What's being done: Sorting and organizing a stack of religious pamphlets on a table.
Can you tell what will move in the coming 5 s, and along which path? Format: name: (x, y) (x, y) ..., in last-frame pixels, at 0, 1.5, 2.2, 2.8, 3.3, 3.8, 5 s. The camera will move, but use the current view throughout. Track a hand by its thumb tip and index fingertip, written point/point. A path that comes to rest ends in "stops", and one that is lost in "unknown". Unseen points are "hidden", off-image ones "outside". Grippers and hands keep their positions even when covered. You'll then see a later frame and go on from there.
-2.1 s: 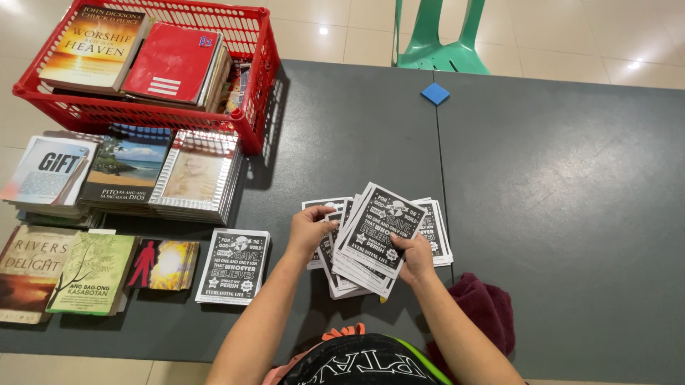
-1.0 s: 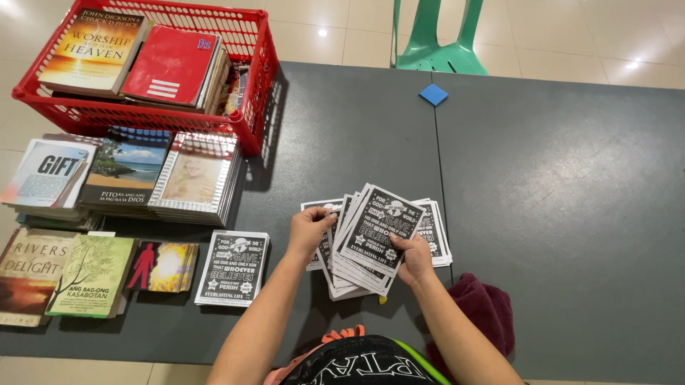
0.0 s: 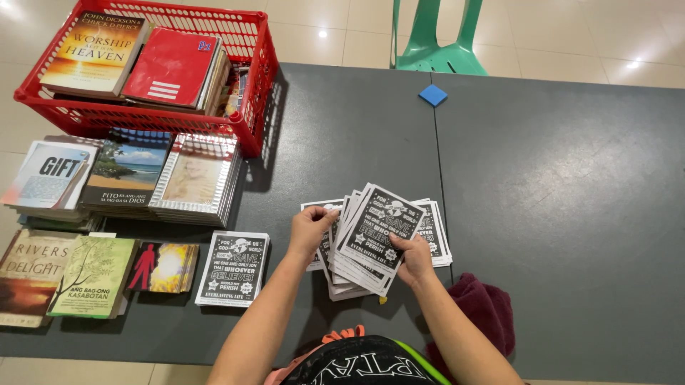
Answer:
stack of black-and-white pamphlets: (375, 235) (379, 234) (364, 218) (362, 230) (410, 214) (424, 233) (428, 234)
left hand: (336, 213)/(333, 216) (328, 220)/(334, 217) (349, 220)/(342, 193) (343, 236)/(331, 206) (384, 221)/(381, 196) (437, 237)/(410, 214) (344, 230)/(344, 216)
right hand: (393, 234)/(393, 228) (398, 232)/(397, 226) (374, 221)/(381, 207) (373, 236)/(383, 209) (426, 209)/(455, 188) (436, 231)/(449, 214) (383, 240)/(386, 229)

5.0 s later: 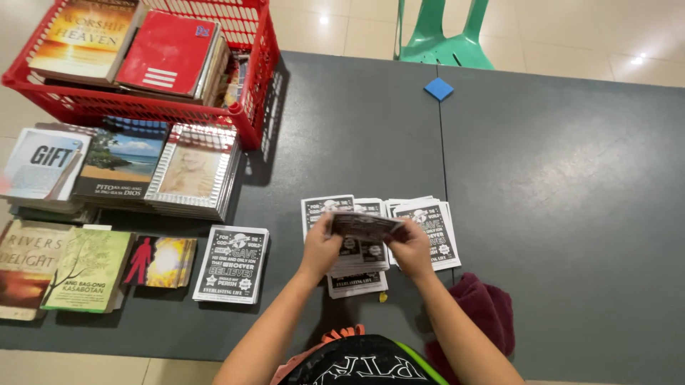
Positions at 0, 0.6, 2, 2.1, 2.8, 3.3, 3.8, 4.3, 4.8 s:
left hand: (344, 227)/(344, 213) (338, 234)/(337, 230) (336, 223)/(331, 227) (334, 222)/(332, 227) (321, 222)/(327, 224) (320, 221)/(330, 227) (325, 221)/(320, 205) (332, 220)/(335, 220) (326, 216)/(330, 218)

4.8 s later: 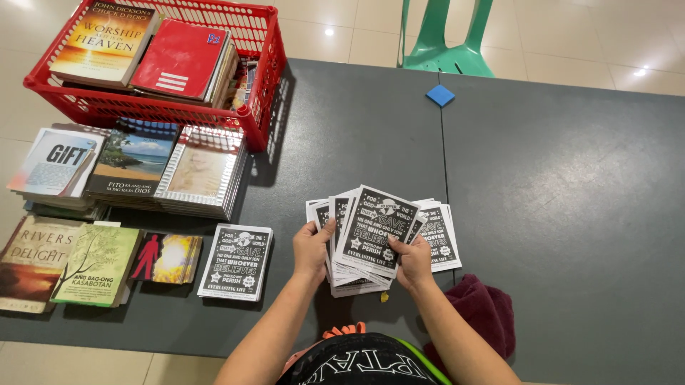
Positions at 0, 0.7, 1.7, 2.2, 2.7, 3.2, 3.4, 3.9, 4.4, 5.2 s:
stack of black-and-white pamphlets: (374, 233) (369, 239) (372, 235) (364, 221) (373, 231) (430, 231) stops
thin stack of black-and-white pamphlets: (322, 227) (322, 227) (322, 227) (322, 227) (322, 227) (322, 227) (322, 227) (341, 230) (377, 233) (372, 227)
left hand: (331, 219)/(335, 222) (335, 221)/(338, 224) (342, 225)/(334, 221) (348, 232)/(346, 211) (355, 239)/(354, 216) (429, 245)/(406, 212) (439, 242)/(414, 213) (316, 239)/(310, 222) (370, 263)/(361, 237) (348, 235)/(348, 231)
right hand: (391, 236)/(391, 230) (386, 241)/(387, 236) (389, 239)/(390, 234) (386, 228)/(391, 208) (387, 237)/(388, 219) (443, 231)/(459, 212) (441, 235)/(449, 215) (378, 233)/(393, 216) (392, 235)/(394, 226) (383, 231)/(388, 225)

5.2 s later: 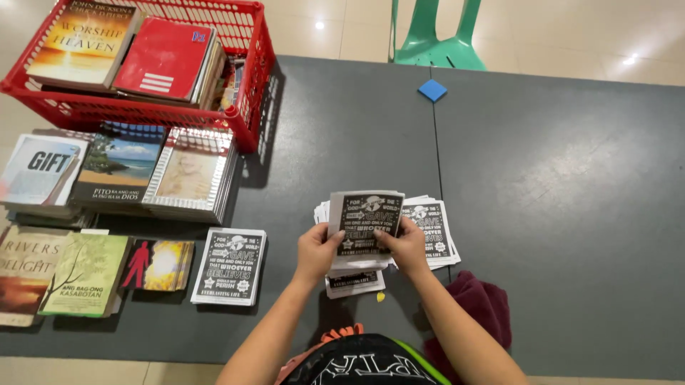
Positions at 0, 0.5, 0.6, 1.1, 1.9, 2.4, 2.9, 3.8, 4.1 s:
left hand: (341, 236)/(341, 233) (327, 229)/(325, 221) (325, 231)/(309, 210) (335, 231)/(335, 233) (333, 231)/(336, 233) (323, 231)/(310, 205) (331, 231)/(317, 215) (328, 226)/(328, 221) (317, 226)/(303, 202)

